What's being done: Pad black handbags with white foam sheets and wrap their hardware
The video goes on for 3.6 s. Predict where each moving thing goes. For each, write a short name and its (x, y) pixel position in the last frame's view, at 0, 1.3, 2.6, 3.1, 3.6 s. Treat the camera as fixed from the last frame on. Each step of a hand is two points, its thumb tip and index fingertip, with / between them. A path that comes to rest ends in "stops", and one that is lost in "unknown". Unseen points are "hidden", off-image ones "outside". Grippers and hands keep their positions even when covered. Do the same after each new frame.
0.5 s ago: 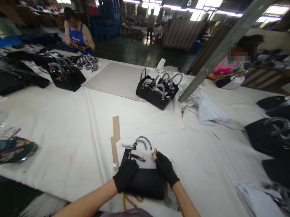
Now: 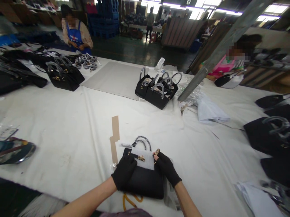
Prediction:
black handbag with gold clasp: (142, 175) (142, 175) (137, 189) (135, 195) (134, 193)
white foam sheet: hidden (144, 161) (138, 174) (135, 180) (137, 178)
right hand: (155, 155)/(153, 153) (148, 154)/(146, 154) (145, 168)/(143, 169) (143, 173)/(141, 171) (142, 171)/(139, 170)

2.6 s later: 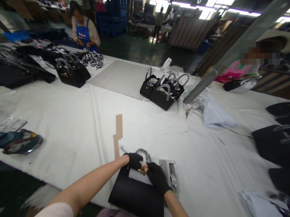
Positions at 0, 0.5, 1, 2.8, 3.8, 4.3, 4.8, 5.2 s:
black handbag with gold clasp: (138, 190) (136, 196) (136, 194) (133, 193) (136, 189) stops
white foam sheet: (139, 175) (136, 181) (138, 179) (139, 177) (139, 172) (140, 173) (140, 176) (141, 166)
left hand: (140, 170)/(140, 166) (135, 170)/(136, 168) (133, 175)/(133, 171) unknown
right hand: (147, 169)/(144, 171) (145, 175)/(142, 172) (144, 172)/(141, 171) (153, 187)/(157, 176) (150, 164)/(149, 162) (149, 170)/(148, 165) (144, 185)/(147, 166) (148, 174)/(147, 170)

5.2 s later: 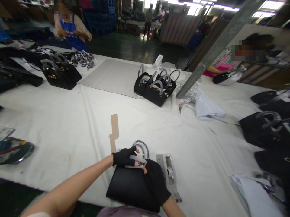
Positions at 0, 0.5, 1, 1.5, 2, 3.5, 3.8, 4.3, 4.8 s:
white foam sheet: (139, 162) (139, 162) (134, 161) (133, 161) hidden (143, 164) (143, 164) (140, 167) (143, 167)
left hand: (136, 165)/(139, 153) (135, 158)/(137, 157) (135, 156)/(137, 158) (130, 161)/(135, 159) (138, 159)/(140, 159) (139, 162)/(139, 159) (138, 161)/(139, 162) (135, 169)/(141, 164) (142, 167)/(138, 166)
right hand: (147, 168)/(145, 165) (143, 168)/(141, 165) (140, 166)/(136, 162) (141, 167)/(137, 163) (144, 169)/(138, 162) (146, 164)/(144, 163) (148, 163)/(145, 162) (148, 172)/(143, 168) (144, 167)/(144, 165)

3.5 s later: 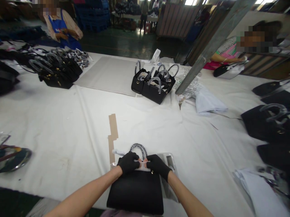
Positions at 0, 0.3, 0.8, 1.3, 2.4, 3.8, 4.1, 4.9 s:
black handbag with gold clasp: (136, 187) (136, 186) (135, 188) (136, 190) (134, 191) (134, 192) (132, 192) (133, 190)
white foam sheet: (143, 166) (143, 165) (140, 169) (143, 169) (144, 172) (144, 172) (142, 172) (141, 169)
piece of clear tape: hidden hidden hidden hidden hidden (168, 194) (146, 174) hidden
left hand: (139, 164)/(139, 161) (138, 163)/(139, 164) (135, 171)/(141, 166) (142, 169)/(138, 168) (141, 173)/(139, 169) (140, 172)/(138, 169) (140, 172)/(138, 170) (141, 173)/(140, 167)
right hand: (147, 165)/(144, 164) (148, 164)/(145, 164) (148, 173)/(144, 169) (145, 169)/(144, 166) (186, 197)/(184, 194) (170, 202)/(168, 206) (146, 174)/(143, 178) unknown

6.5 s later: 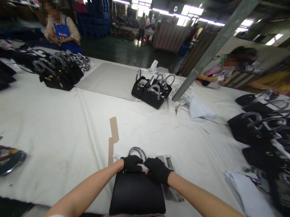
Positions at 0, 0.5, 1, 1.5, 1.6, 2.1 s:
white foam sheet: (143, 168) (142, 168) (129, 166) (131, 165) (131, 166) (129, 167)
left hand: (141, 170)/(142, 168) (141, 171)/(142, 166) (130, 168)/(130, 161) (129, 169)/(130, 166) (129, 169)/(129, 167) (126, 168)/(128, 162)
right hand: (146, 172)/(145, 167) (145, 171)/(144, 165) (135, 163)/(134, 164) (135, 162)/(134, 164) (135, 161)/(134, 164) (135, 170)/(132, 167)

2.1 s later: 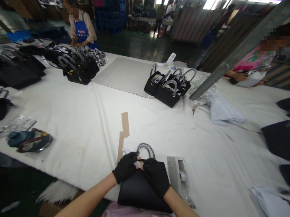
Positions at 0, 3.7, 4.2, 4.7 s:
black handbag with gold clasp: (145, 185) (149, 186) (149, 185) (151, 187)
white foam sheet: (138, 165) hidden hidden (154, 165)
right hand: (145, 169)/(142, 165) (150, 169)/(149, 168) unknown

